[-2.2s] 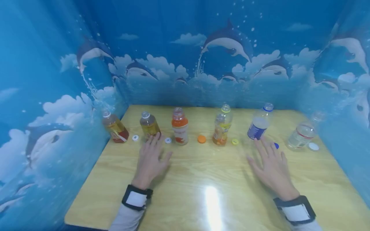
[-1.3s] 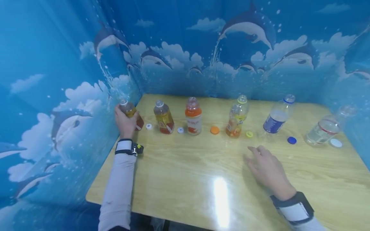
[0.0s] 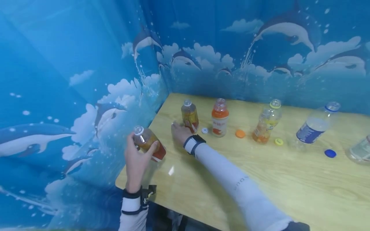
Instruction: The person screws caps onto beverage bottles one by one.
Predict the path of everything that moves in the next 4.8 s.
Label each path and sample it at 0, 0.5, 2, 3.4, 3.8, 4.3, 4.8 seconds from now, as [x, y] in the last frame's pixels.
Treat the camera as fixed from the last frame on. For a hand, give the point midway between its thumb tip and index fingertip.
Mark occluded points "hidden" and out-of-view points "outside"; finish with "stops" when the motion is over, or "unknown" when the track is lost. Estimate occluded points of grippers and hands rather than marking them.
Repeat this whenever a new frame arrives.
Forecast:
iced tea bottle with yellow label: [150, 144] [167, 141] [256, 140] [260, 148] [263, 150] [265, 152] [261, 149]
white bottle cap: hidden hidden [265, 122] [269, 127] [272, 129] [274, 130] [274, 133]
left hand: [146, 136] [163, 134] [261, 134] [266, 141] [266, 142] [269, 146] [266, 147]
right hand: [174, 131] [190, 142] [260, 121] [265, 127] [265, 128] [267, 133] [267, 135]

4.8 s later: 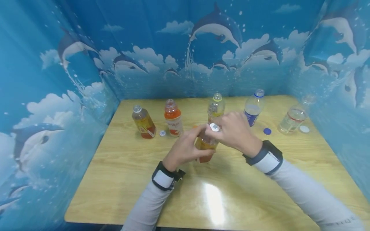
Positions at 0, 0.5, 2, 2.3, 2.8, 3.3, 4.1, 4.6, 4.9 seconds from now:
iced tea bottle with yellow label: [207, 144] [211, 161] [205, 149] [209, 162] [194, 154] [106, 115] [122, 94] stops
white bottle cap: [214, 127] [217, 139] [216, 130] [213, 140] [197, 138] [96, 99] [114, 80] stops
left hand: [213, 140] [215, 154] [211, 145] [211, 156] [194, 150] [104, 109] [116, 90] [139, 114] [139, 120]
right hand: [210, 130] [214, 143] [210, 132] [211, 141] [207, 142] [212, 151] [211, 158] [199, 155] [183, 152]

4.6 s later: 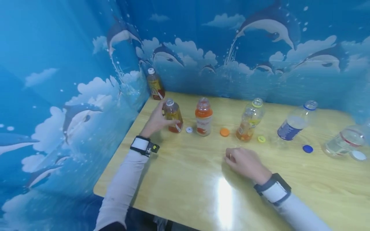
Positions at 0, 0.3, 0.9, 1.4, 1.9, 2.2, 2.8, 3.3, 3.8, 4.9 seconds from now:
iced tea bottle with yellow label: [173, 116] [171, 121] [158, 136] [179, 137] [246, 129] [253, 129] [249, 126] [251, 131] [249, 129] [247, 140]
white bottle cap: [189, 130] [189, 130] [200, 131] [212, 133] [265, 106] [262, 107] [259, 104] [262, 109] [261, 107] [261, 114]
left hand: [171, 108] [170, 114] [157, 129] [182, 131] [250, 124] [258, 124] [256, 122] [261, 124] [255, 123] [252, 130]
right hand: [226, 161] [209, 154] [185, 136] [206, 133] [263, 108] [260, 108] [255, 104] [259, 108] [254, 109] [250, 118]

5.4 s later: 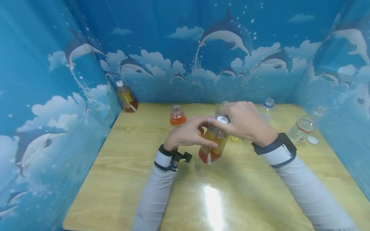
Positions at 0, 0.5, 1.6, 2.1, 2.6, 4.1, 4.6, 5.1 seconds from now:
iced tea bottle with yellow label: [214, 141] [208, 136] [215, 137] [213, 136] [210, 137] [142, 97] stops
white bottle cap: [223, 119] [215, 110] [221, 116] [219, 112] [215, 112] [136, 83] stops
left hand: [218, 134] [216, 128] [217, 132] [218, 130] [213, 133] [135, 90] [171, 118] [176, 121]
right hand: [219, 122] [215, 112] [215, 120] [215, 117] [215, 117] [200, 143] [199, 139] [202, 140]

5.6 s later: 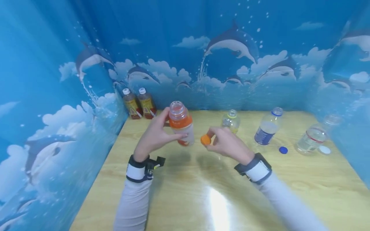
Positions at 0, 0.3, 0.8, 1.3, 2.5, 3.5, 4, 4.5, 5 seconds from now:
orange drink bottle with white label: [182, 124] [205, 123] [230, 128] [217, 128] [218, 130] [227, 137] [222, 130] [171, 107] [161, 102]
orange bottle cap: [205, 140] [233, 110] [231, 103] [221, 107] [222, 108] [229, 116] [228, 107] [170, 91] [156, 91]
left hand: [184, 123] [201, 123] [227, 127] [220, 127] [222, 127] [229, 136] [225, 128] [173, 106] [159, 100]
right hand: [206, 143] [227, 113] [228, 106] [222, 110] [220, 111] [229, 118] [230, 111] [236, 117] [241, 120]

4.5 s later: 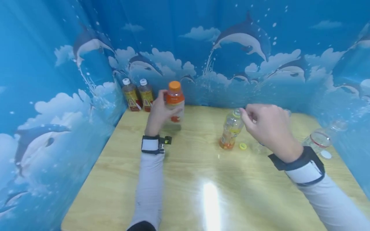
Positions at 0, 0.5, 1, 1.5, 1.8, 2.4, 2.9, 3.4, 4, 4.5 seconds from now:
orange drink bottle with white label: [175, 103] [163, 96] [164, 94] stops
clear juice bottle with yellow neck ring: [231, 130] [231, 130] [231, 130] [231, 130] [231, 130] [217, 122] [217, 127] [219, 133] [218, 134] [220, 136]
orange bottle cap: [175, 85] [158, 84] [162, 79] stops
yellow bottle cap: [243, 146] [243, 146] [243, 146] [243, 146] [243, 146] [242, 144] [238, 124] [228, 111] [227, 112] [230, 114]
left hand: [177, 101] [161, 94] [162, 91] [183, 93] [234, 118] [225, 114] [223, 118] [227, 124] [228, 126] [230, 128]
right hand: [246, 118] [249, 121] [251, 129] [252, 140] [254, 143] [242, 145] [235, 126] [228, 112] [225, 113] [226, 118]

